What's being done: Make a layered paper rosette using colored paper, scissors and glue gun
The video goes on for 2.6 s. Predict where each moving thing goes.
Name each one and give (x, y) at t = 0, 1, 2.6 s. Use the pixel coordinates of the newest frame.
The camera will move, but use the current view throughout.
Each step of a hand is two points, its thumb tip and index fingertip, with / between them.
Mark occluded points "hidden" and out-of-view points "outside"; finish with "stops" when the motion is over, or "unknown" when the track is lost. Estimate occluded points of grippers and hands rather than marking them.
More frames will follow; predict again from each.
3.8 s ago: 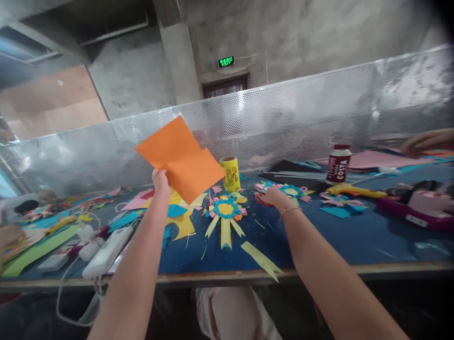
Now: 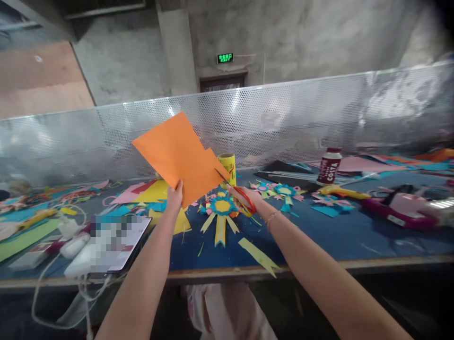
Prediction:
large orange paper sheet: (180, 159) (190, 162) (215, 183)
left hand: (182, 180)/(182, 176) (189, 182)/(190, 180) (199, 186)/(199, 182)
right hand: (224, 187)/(229, 198) (229, 181)/(228, 195) (233, 182)/(235, 191)

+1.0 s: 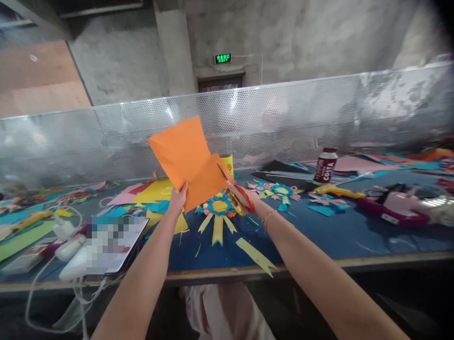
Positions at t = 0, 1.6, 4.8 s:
large orange paper sheet: (187, 162) (212, 183) hidden
left hand: (187, 182)/(188, 181) (196, 187)/(197, 183) unknown
right hand: (226, 181)/(226, 196) (230, 182)/(232, 191) (235, 177)/(233, 190)

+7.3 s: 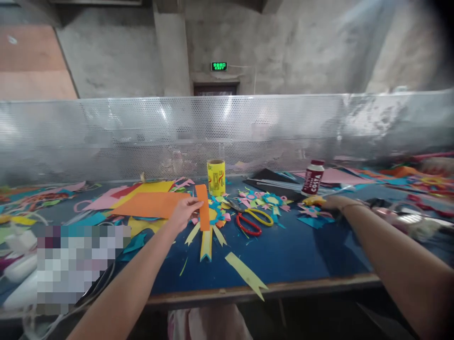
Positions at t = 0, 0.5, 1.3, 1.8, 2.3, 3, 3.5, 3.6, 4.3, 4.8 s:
orange paper strip: (203, 207) (201, 207) (200, 212) (201, 216) (201, 220) (200, 216) (198, 211) (197, 210) (198, 206) (203, 199)
yellow glue gun: (315, 201) (299, 189) (266, 163) (240, 190) (237, 191) (236, 191) (238, 189) (244, 188) (256, 212) (256, 212)

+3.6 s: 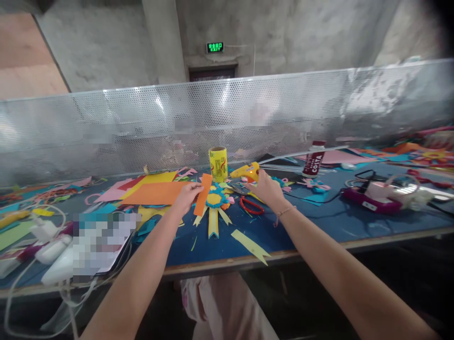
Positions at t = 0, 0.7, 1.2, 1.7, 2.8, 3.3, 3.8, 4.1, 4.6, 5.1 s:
orange paper strip: (203, 195) (203, 192) (208, 184) (210, 185) (212, 187) stops
yellow glue gun: (246, 172) (259, 192) stops
left hand: (207, 188)/(205, 188) (203, 184)/(199, 184) (206, 187)/(206, 185) (207, 189)/(207, 186) (207, 192)/(209, 188) (213, 190)/(208, 190) stops
right hand: (245, 183)/(255, 175) (212, 205)/(205, 204) (208, 182)/(210, 184) (211, 183)/(215, 185) (212, 183)/(216, 179) (213, 182)/(218, 178) (215, 182)/(222, 174) stops

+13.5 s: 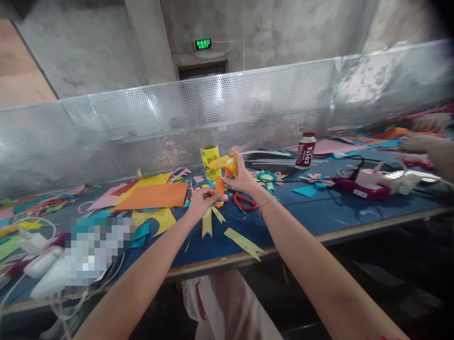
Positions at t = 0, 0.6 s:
orange paper strip: (220, 187) (207, 182)
left hand: (221, 196)/(217, 197) (211, 186)/(206, 191)

